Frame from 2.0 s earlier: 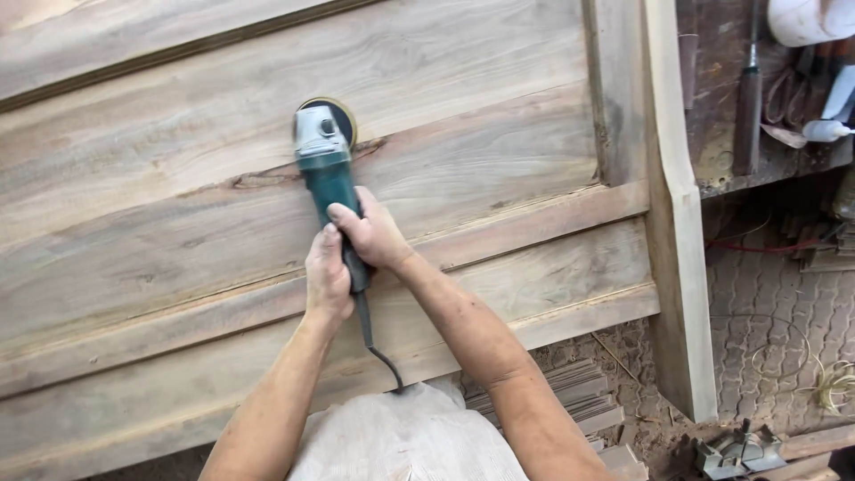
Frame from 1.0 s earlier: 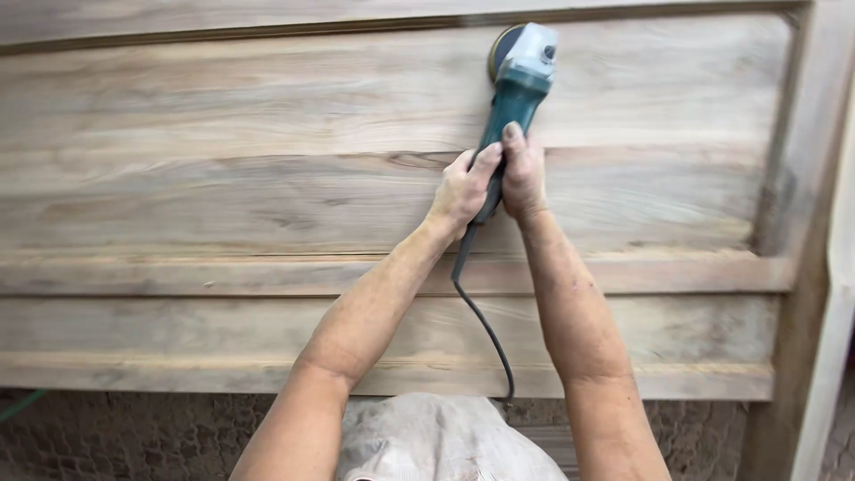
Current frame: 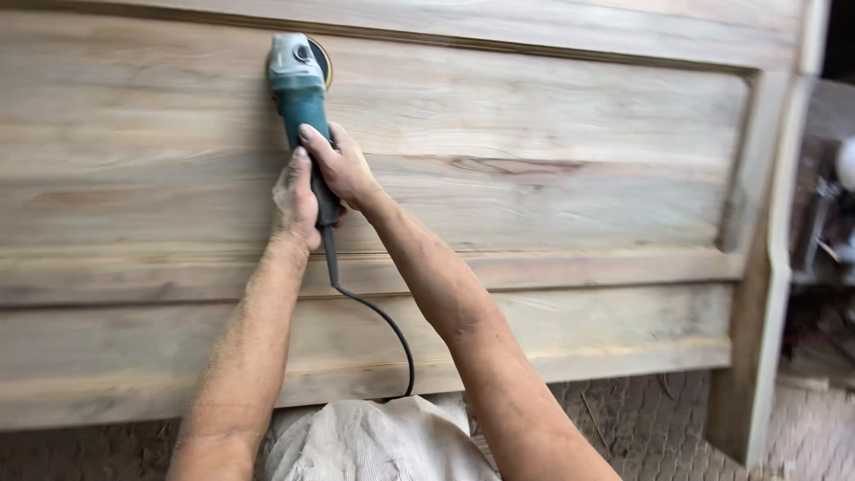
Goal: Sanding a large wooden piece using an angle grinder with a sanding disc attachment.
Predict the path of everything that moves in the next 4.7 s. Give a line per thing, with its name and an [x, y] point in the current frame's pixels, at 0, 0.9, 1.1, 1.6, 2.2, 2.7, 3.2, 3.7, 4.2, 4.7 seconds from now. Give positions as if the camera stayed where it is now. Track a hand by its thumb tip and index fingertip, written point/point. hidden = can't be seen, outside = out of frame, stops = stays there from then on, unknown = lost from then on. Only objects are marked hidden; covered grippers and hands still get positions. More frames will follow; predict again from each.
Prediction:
teal angle grinder with sanding disc: [303, 114] [574, 162] [434, 160] [102, 209] [403, 184] [418, 202] [34, 275] [45, 223] outside outside
left hand: [296, 146]/[316, 164] [574, 184]/[563, 197] [419, 193]/[419, 209] [104, 253]/[144, 269] [390, 215]/[389, 225] [399, 240]/[400, 240] [31, 314]/[66, 321] [2, 268]/[64, 270] outside outside
right hand: [303, 131]/[306, 139] [571, 161]/[555, 162] [421, 164]/[421, 167] [68, 232]/[86, 220] [393, 197]/[396, 191] [429, 214]/[419, 212] [41, 291]/[55, 283] [69, 222]/[71, 238] outside outside

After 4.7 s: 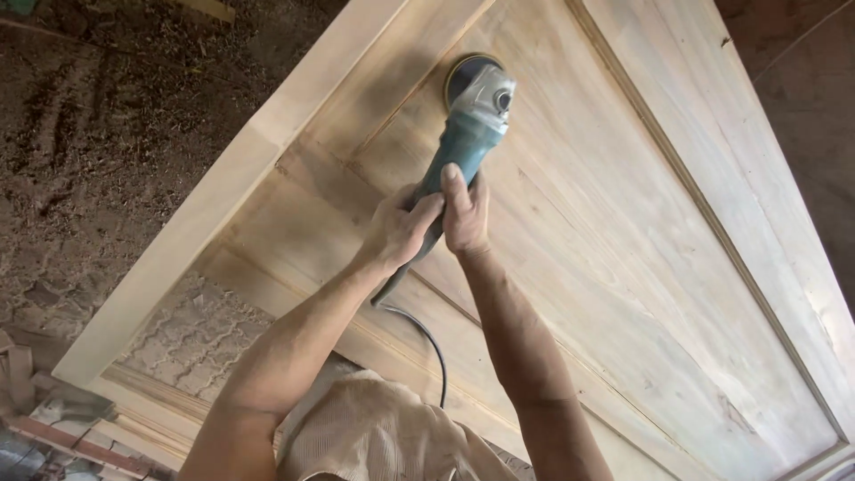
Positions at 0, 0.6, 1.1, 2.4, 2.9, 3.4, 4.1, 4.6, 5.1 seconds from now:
teal angle grinder with sanding disc: [458, 147] [371, 241] [454, 333] [528, 358] [590, 350] [338, 166] [523, 326] [308, 184] [396, 272]
left hand: [450, 194]/[443, 208] [356, 286]/[364, 301] [436, 376]/[436, 392] [520, 393]/[510, 388] [580, 382]/[556, 373] [322, 204]/[328, 224] [502, 356]/[482, 351] [287, 222]/[296, 238] [368, 309]/[365, 305]
right hand: [445, 165]/[445, 164] [346, 258]/[365, 249] [433, 344]/[441, 326] [512, 363]/[517, 349] [573, 349]/[567, 350] [314, 186]/[335, 177] [504, 333]/[505, 317] [272, 202]/[303, 184] [380, 294]/[395, 275]

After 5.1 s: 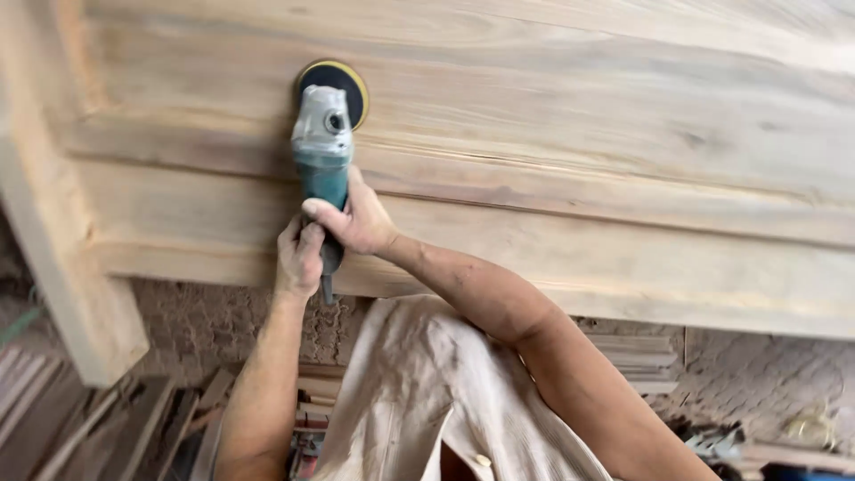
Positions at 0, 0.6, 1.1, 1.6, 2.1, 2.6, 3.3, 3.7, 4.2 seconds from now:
teal angle grinder with sanding disc: [325, 174] [564, 192] [624, 200] [371, 180] [273, 162] [347, 167] [598, 164] [541, 120] [147, 96]
left hand: [323, 224]/[331, 223] [539, 231]/[529, 232] [607, 241]/[580, 242] [375, 226]/[373, 228] [285, 215]/[293, 210] [342, 221]/[342, 217] [582, 205]/[564, 207] [525, 168]/[512, 172] [155, 149]/[189, 147]
right hand: [302, 202]/[327, 178] [550, 212]/[560, 194] [605, 218]/[605, 206] [350, 208]/[361, 180] [246, 200]/[266, 169] [321, 200]/[337, 180] [576, 181]/[575, 174] [531, 141]/[527, 136] [119, 132]/[165, 108]

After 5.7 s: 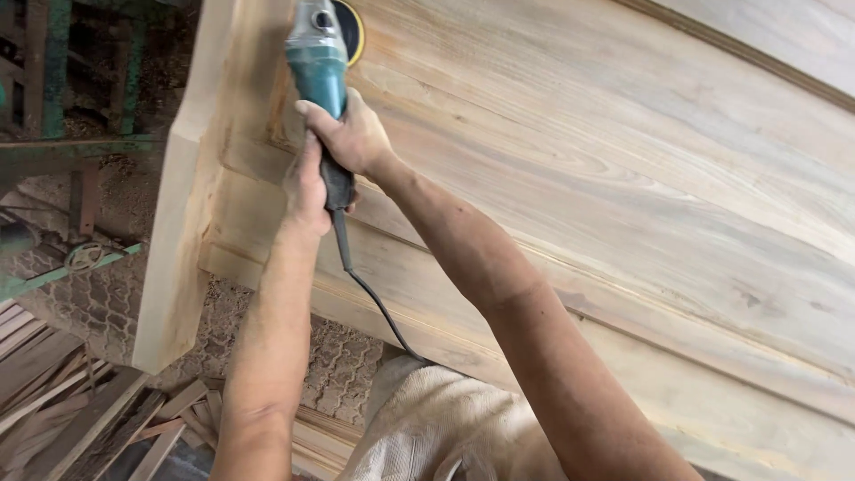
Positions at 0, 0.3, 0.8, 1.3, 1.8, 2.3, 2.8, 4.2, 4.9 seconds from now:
teal angle grinder with sanding disc: [321, 87] [454, 161] [338, 106] [627, 206] [832, 324] [413, 168] [502, 230] [671, 199] [742, 209]
left hand: [308, 134]/[340, 148] [438, 201]/[438, 209] [325, 150]/[343, 171] [594, 236]/[577, 239] [835, 358]/[784, 333] [401, 221]/[402, 230] [483, 278]/[484, 277] [639, 227]/[621, 229] [725, 251]/[693, 249]
right hand: [303, 110]/[325, 109] [432, 172]/[444, 163] [310, 127]/[342, 120] [623, 221]/[616, 214] [814, 327]/[781, 308] [390, 189]/[409, 175] [482, 250]/[487, 235] [658, 210]/[651, 204] [710, 219]/[695, 210]

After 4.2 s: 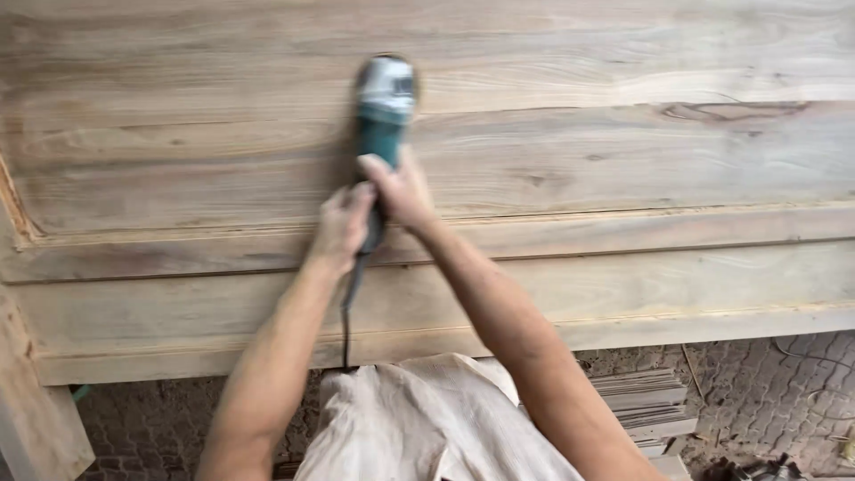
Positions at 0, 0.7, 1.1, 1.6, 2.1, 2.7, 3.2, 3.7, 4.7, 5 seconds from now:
teal angle grinder with sanding disc: [379, 140] [443, 111] [80, 190] [139, 178] outside [541, 103] [345, 110] outside outside [58, 85]
left hand: [367, 181]/[368, 189] [427, 162]/[426, 171] [82, 237]/[124, 251] [145, 227]/[173, 217] [10, 241]/[61, 248] [525, 159]/[519, 158] [329, 159]/[340, 171] outside/[33, 172] outside [76, 137]/[125, 164]
right hand: [363, 159]/[373, 153] [443, 132]/[434, 130] [59, 224]/[98, 205] [110, 206]/[135, 189] outside/[4, 203] [533, 117]/[520, 121] [342, 134]/[339, 140] outside outside [38, 121]/[93, 115]

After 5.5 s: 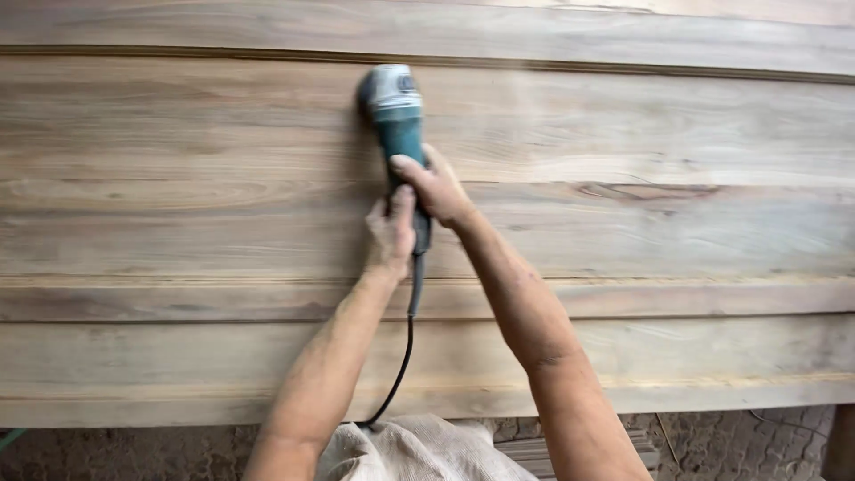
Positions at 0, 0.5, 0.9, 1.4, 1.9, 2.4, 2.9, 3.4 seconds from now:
teal angle grinder with sanding disc: [401, 142] [553, 175] [167, 221] [491, 190] [439, 260] [416, 468] [546, 469] outside
left hand: [407, 183]/[409, 196] [540, 238]/[540, 231] [177, 274]/[196, 255] [486, 235]/[480, 243] [450, 313]/[436, 302] outside outside outside
right hand: [395, 162]/[398, 155] [546, 189]/[537, 191] [167, 256]/[142, 247] [479, 246]/[476, 214] [430, 282]/[418, 269] outside/[411, 475] outside/[541, 472] outside/[718, 474]

